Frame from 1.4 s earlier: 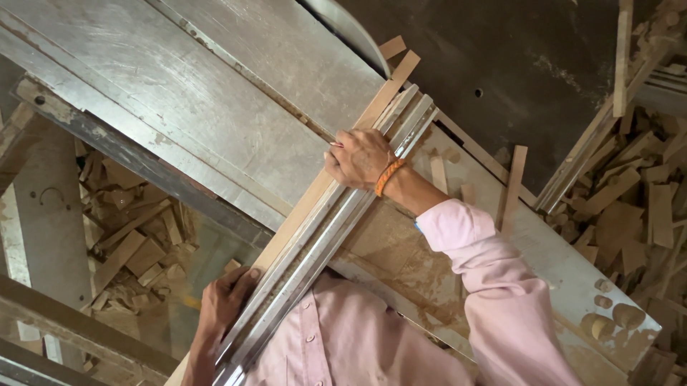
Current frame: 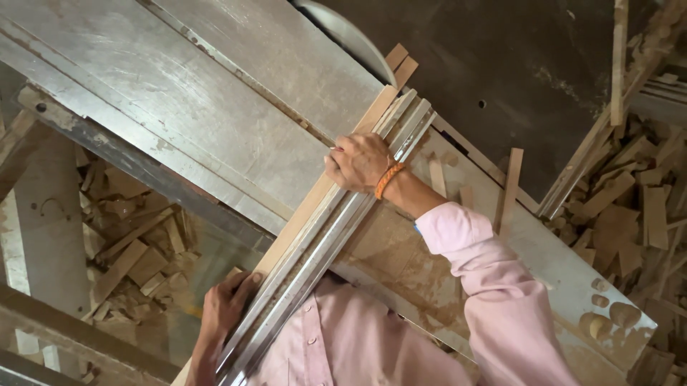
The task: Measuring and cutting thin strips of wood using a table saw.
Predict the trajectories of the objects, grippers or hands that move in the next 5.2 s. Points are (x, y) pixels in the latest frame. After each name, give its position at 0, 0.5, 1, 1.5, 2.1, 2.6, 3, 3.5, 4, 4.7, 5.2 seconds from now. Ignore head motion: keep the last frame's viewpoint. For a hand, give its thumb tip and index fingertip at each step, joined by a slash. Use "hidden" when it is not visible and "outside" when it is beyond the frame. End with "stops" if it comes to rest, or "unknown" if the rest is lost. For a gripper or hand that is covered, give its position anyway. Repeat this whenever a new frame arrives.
long thin wooden strip: (290, 233) (291, 235) (289, 241) (199, 257) (175, 321) stops
bunch of short wooden strips: (510, 196) (510, 196) (510, 196) (510, 196) (510, 196) (510, 196) (510, 196) (510, 196) (510, 196) (510, 196) (480, 231)
left hand: (253, 277)/(253, 273) (254, 279)/(252, 276) (254, 279)/(252, 276) (155, 306)/(148, 292) (262, 359)/(289, 364) outside outside outside outside outside outside
right hand: (329, 157)/(343, 162) (330, 158)/(343, 164) (330, 159)/(346, 164) (355, 217)/(345, 206) outside (402, 380)/(401, 375) (366, 294)/(364, 294) (369, 255)/(369, 257) (379, 257)/(378, 260) (421, 313)/(416, 305) (475, 272)/(494, 259)

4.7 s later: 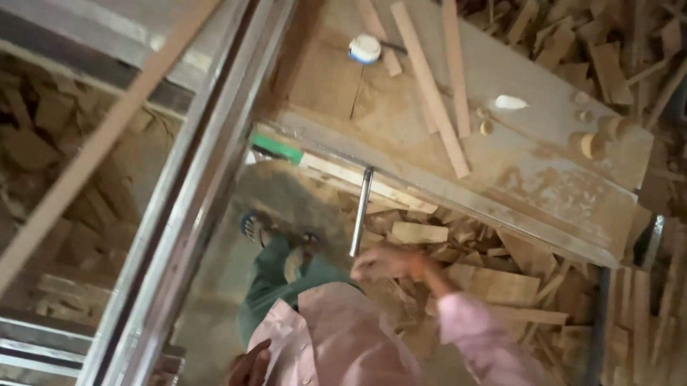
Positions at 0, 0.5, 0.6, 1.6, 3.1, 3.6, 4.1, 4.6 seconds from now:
bunch of short wooden strips: (438, 86) (428, 75) (464, 67) (384, 6) outside outside outside outside
blue and white tape measure: (364, 49) (364, 49) (364, 49) (357, 69) (187, 166) (192, 168) (200, 179) (194, 209)
short black pencil: (393, 46) (393, 46) (393, 46) hidden (159, 153) (163, 157) (169, 165) (156, 194)
left hand: (265, 356)/(263, 349) (214, 283)/(234, 274) (219, 261)/(238, 259) (369, 82)/(336, 46) (169, 143)/(197, 147) (171, 149)/(198, 151) (179, 158)/(206, 161) (168, 186)/(193, 190)
right hand: (395, 184)/(387, 178) (430, 105)/(446, 84) (453, 95)/(471, 75) (386, 57)/(403, 29) outside outside outside outside

